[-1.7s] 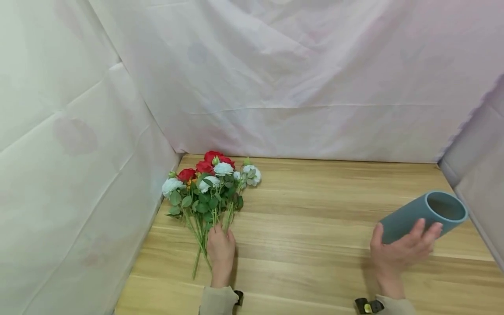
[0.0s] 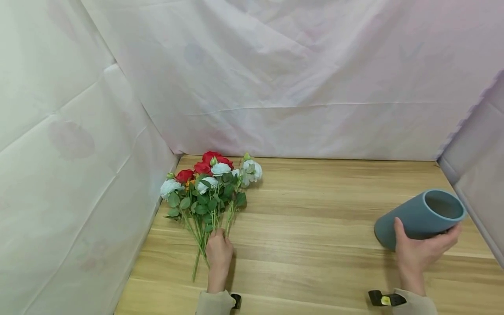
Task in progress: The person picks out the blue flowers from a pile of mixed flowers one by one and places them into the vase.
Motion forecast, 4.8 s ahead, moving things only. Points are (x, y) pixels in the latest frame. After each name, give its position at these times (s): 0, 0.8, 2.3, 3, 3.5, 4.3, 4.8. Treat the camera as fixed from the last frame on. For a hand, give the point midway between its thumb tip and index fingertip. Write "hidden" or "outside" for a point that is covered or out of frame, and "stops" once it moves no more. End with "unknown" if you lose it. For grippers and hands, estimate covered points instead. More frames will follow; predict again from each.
blue-gray ceramic vase: (418, 220) (389, 220) (345, 219) (316, 215) (306, 212) (297, 209) (295, 211)
light blue flower stem: (238, 192) (241, 183) (247, 172) (247, 169) (249, 165) (252, 159) (256, 152)
left hand: (225, 237) (230, 230) (239, 222) (239, 220) (243, 218) (249, 215) (255, 211)
right hand: (431, 220) (397, 220) (352, 220) (321, 216) (311, 212) (300, 209) (296, 226)

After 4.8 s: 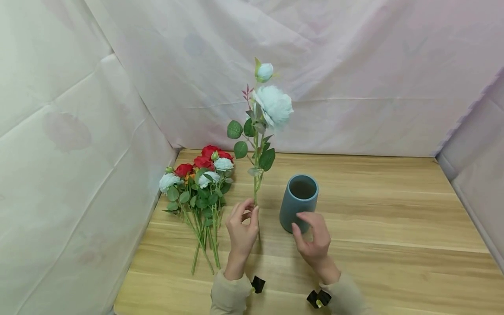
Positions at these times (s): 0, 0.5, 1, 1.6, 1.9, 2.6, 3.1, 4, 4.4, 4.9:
light blue flower stem: (258, 146) (264, 139) (279, 134) (284, 134) (289, 134) (328, 73) (341, 88) (336, 108) (351, 124) (326, 130)
left hand: (257, 206) (265, 203) (276, 201) (279, 200) (280, 200) (257, 200) (246, 201) stops
right hand: (298, 220) (270, 230) (275, 225) (277, 222) (277, 221) (296, 186) (307, 179) (308, 185) (306, 186) (304, 188)

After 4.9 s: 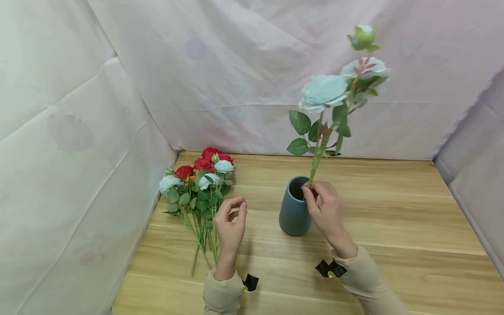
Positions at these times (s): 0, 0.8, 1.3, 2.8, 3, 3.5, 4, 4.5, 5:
light blue flower stem: (327, 131) (312, 160) stops
light blue flower stem: (216, 193) (216, 193) (216, 193) (220, 188) (221, 181) (231, 169) (248, 164) (261, 164) (265, 166)
left hand: (245, 203) (225, 208) (211, 222) (219, 217) (221, 212) (234, 208) (249, 208) (259, 209) (263, 210)
right hand: (305, 188) (304, 195) (309, 198) (294, 228) (289, 231) (273, 235) (253, 239) (259, 234) (262, 233)

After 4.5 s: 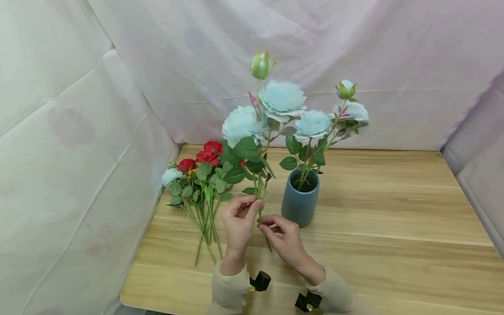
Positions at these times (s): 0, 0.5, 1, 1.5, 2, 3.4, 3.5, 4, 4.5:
light blue flower stem: (258, 157) (262, 159) (274, 160) (332, 100) (344, 78) (328, 118) (324, 120) (322, 124) (308, 130)
left hand: (260, 202) (263, 203) (260, 205) (226, 210) (221, 215) (189, 223) (190, 224) (196, 223) (195, 224)
right hand: (259, 228) (263, 226) (271, 215) (301, 179) (309, 165) (309, 177) stops

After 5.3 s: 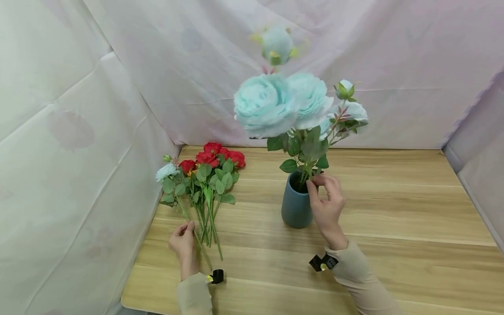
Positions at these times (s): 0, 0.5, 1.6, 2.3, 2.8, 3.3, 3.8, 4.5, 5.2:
light blue flower stem: (299, 137) (302, 128) (291, 163) stops
light blue flower stem: (177, 194) (177, 191) (182, 180) (208, 164) (232, 157) (240, 160) (243, 158) (246, 158) (328, 109)
left hand: (191, 224) (191, 222) (197, 214) (225, 205) (247, 205) (253, 205) (254, 206) (253, 205) (232, 207)
right hand: (311, 181) (311, 181) (316, 197) (261, 219) (252, 218) (254, 221) (255, 222) (261, 221) (310, 190)

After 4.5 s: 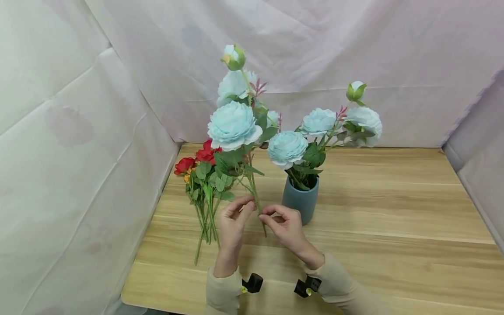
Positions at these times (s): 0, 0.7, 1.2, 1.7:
light blue flower stem: (246, 155) (329, 106) (363, 88) (348, 97)
left hand: (253, 203) (231, 205) (250, 204) (273, 200)
right hand: (261, 218) (310, 187) (326, 169) (319, 169)

